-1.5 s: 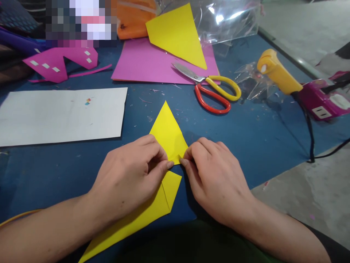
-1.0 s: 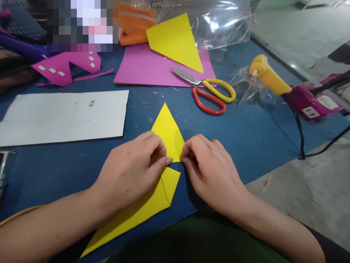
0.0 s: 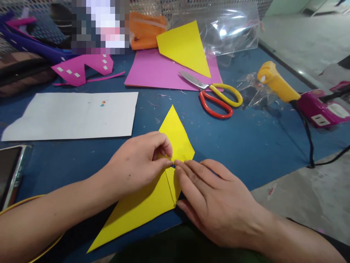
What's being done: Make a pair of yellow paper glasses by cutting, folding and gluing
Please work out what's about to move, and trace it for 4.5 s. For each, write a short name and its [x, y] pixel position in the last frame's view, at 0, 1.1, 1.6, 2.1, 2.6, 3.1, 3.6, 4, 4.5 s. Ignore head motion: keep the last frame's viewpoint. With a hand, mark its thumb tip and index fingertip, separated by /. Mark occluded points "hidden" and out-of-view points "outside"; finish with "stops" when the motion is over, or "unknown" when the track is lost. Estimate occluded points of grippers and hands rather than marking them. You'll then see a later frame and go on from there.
left hand: [170, 157]/[166, 157] [158, 157]/[165, 156] [162, 158]/[165, 158] [160, 159]/[165, 159] [166, 160]/[164, 158] [168, 164]/[166, 163] [190, 197]/[176, 166] [192, 198]/[176, 168] [197, 198]/[184, 167]
right hand: [177, 198]/[171, 171] [171, 201]/[163, 175] [167, 202]/[161, 175] [178, 200]/[168, 173] [191, 191]/[180, 168] [201, 186]/[185, 166] [198, 190]/[185, 167] [203, 188]/[189, 168] [208, 190]/[193, 170]

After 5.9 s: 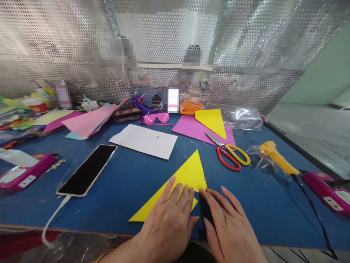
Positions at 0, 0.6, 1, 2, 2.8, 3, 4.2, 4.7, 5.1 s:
left hand: [198, 213]/[197, 192] [194, 212]/[196, 190] [196, 212]/[196, 191] [196, 213]/[197, 191] [195, 210]/[194, 190] [195, 209]/[194, 190] [192, 216]/[193, 190] [189, 215]/[190, 192] [187, 216]/[190, 190]
right hand: [207, 215]/[199, 194] [197, 208]/[188, 192] [198, 208]/[192, 192] [203, 208]/[198, 194] [205, 208]/[197, 193] [206, 211]/[198, 193] [196, 213]/[189, 192] [194, 208]/[186, 191] [194, 212]/[185, 191]

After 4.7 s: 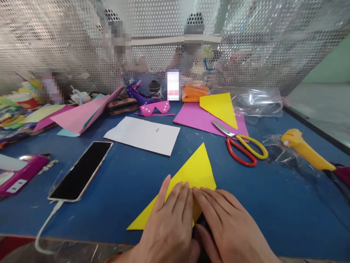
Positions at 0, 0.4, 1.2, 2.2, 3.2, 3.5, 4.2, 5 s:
folded yellow paper triangle with a notch: [185, 183] [187, 183] [187, 183] [187, 184] [183, 188] [186, 185] [187, 185] [191, 190]
left hand: [196, 222]/[196, 194] [194, 223]/[196, 192] [205, 218]/[201, 191] [203, 217]/[200, 192] [204, 222]/[199, 201] [199, 220]/[201, 202] [203, 217]/[199, 193] [190, 221]/[195, 208]
right hand: [202, 218]/[192, 195] [203, 222]/[190, 194] [214, 222]/[202, 194] [223, 217]/[208, 197] [203, 223]/[194, 200] [201, 221]/[192, 197] [217, 224]/[208, 197] [247, 213]/[235, 189]

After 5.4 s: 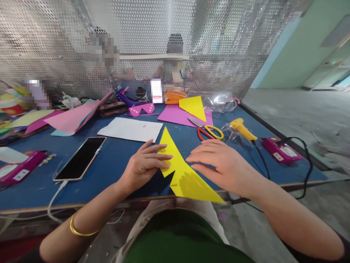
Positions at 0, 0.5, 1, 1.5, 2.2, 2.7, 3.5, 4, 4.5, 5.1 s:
folded yellow paper triangle with a notch: [180, 171] [180, 162] [181, 164] [180, 163] [180, 163] [180, 163] stops
left hand: [160, 161]/[168, 168] [161, 153]/[170, 157] [166, 163]/[168, 164] [165, 162]/[166, 163] [165, 157]/[166, 159] [164, 157]/[165, 161] [164, 155]/[165, 159] [165, 157]/[164, 160] stops
right hand: [194, 162]/[187, 163] [173, 158]/[171, 161] [174, 160]/[174, 163] [174, 159]/[174, 164] [174, 157]/[175, 163] [174, 159]/[175, 163] stops

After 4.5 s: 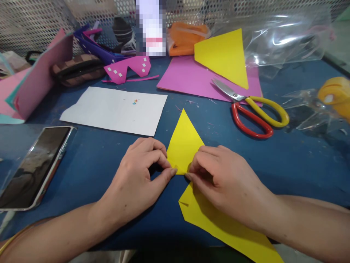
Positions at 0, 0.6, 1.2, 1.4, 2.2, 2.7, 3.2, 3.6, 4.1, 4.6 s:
left hand: [171, 164]/[166, 172] [173, 166]/[167, 173] [173, 165]/[168, 172] [173, 165]/[167, 172] [169, 166]/[170, 172] [170, 166]/[169, 174] [163, 163]/[165, 167] [172, 170]/[171, 173] [172, 169]/[172, 174] [170, 163]/[169, 171]
right hand: [191, 172]/[197, 180] [192, 172]/[194, 176] [190, 184]/[194, 182] [190, 183]/[190, 178] [197, 202]/[180, 184] [186, 175]/[188, 177] [185, 173]/[188, 176] [187, 172]/[190, 176] [185, 171]/[188, 175] [188, 170]/[191, 176]

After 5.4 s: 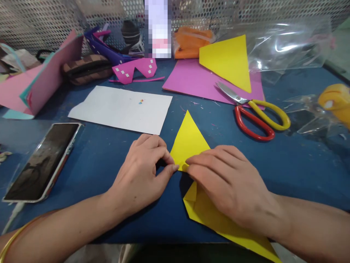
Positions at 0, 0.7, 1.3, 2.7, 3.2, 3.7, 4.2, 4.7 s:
left hand: [174, 161]/[169, 168] [171, 159]/[168, 167] [175, 194]/[180, 174] [183, 201]/[189, 175] [185, 200]/[194, 176] [185, 205]/[193, 176] [183, 196]/[183, 176] [174, 202]/[174, 171]
right hand: [198, 175]/[185, 173] [192, 229]/[179, 182] [190, 223]/[177, 184] [231, 198]/[208, 176] [204, 205]/[195, 185] [204, 202]/[196, 185] [204, 200]/[196, 183] [203, 201]/[198, 186]

